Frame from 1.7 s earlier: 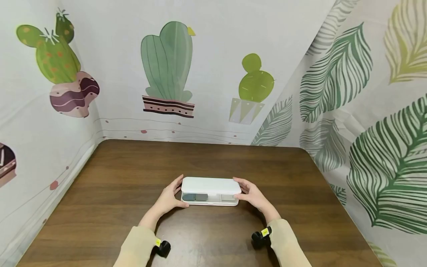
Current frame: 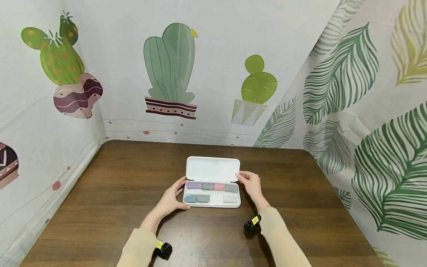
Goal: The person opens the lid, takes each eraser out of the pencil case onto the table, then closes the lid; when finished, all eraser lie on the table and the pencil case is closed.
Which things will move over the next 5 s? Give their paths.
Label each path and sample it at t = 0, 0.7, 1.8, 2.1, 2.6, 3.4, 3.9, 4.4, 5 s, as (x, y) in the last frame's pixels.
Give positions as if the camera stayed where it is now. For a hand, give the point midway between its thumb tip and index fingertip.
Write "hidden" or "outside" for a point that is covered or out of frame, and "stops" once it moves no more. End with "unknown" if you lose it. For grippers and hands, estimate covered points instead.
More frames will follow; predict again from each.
right hand: (238, 174) (238, 174) (240, 171) (221, 176) (197, 186) (191, 189) stops

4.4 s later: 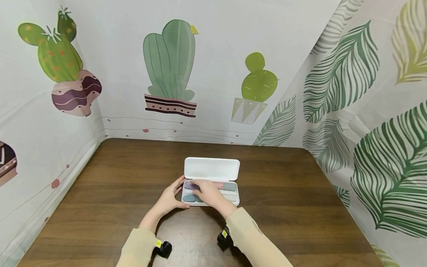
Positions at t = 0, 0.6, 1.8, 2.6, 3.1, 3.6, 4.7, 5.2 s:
purple eraser: (191, 185) (190, 187) (190, 189) (190, 189) (190, 189) (192, 188) (242, 183) (246, 188)
right hand: (191, 187) (191, 187) (191, 189) (191, 188) (192, 189) (193, 186) (245, 182) (247, 187)

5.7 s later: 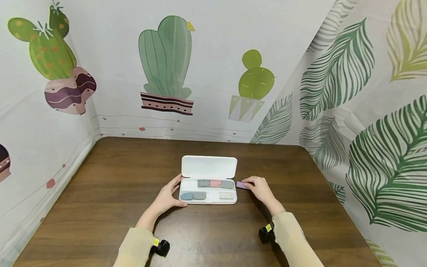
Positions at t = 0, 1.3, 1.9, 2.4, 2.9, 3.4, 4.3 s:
right hand: (244, 184) (236, 178) (206, 184) (203, 185) stops

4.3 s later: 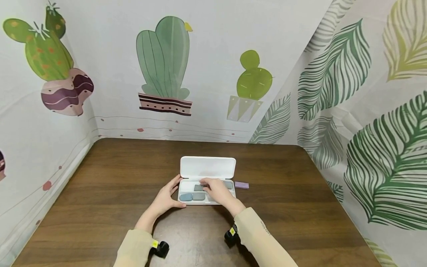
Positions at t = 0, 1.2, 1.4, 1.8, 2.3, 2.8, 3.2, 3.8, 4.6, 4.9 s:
gray eraser: (199, 188) (199, 188) (199, 188) (208, 183) (239, 177) (256, 183) stops
right hand: (201, 186) (200, 186) (200, 185) (210, 181) (243, 175) (260, 181) (258, 184) stops

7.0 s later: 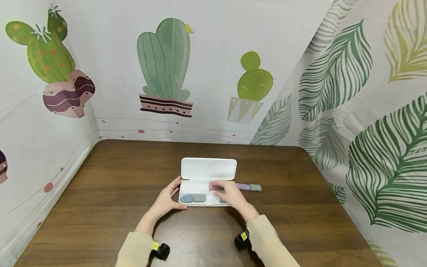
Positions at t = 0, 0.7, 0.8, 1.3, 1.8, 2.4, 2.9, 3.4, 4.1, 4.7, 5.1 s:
pink eraser: (215, 187) (214, 189) (214, 189) (213, 189) (213, 190) (214, 189) (214, 189) (214, 190) (227, 186) (258, 184) (267, 189)
right hand: (212, 189) (213, 190) (213, 189) (213, 189) (213, 189) (214, 189) (214, 189) (214, 189) (227, 185) (258, 183) (268, 187)

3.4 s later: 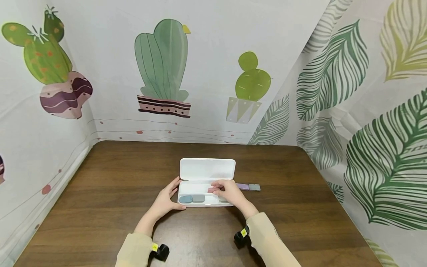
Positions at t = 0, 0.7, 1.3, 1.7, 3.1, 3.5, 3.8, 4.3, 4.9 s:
pink eraser: (213, 190) (226, 186) (257, 183) (266, 188) stops
right hand: (212, 189) (226, 185) (257, 183) (267, 187) (263, 183) (244, 181) (235, 183) (225, 188) (224, 188)

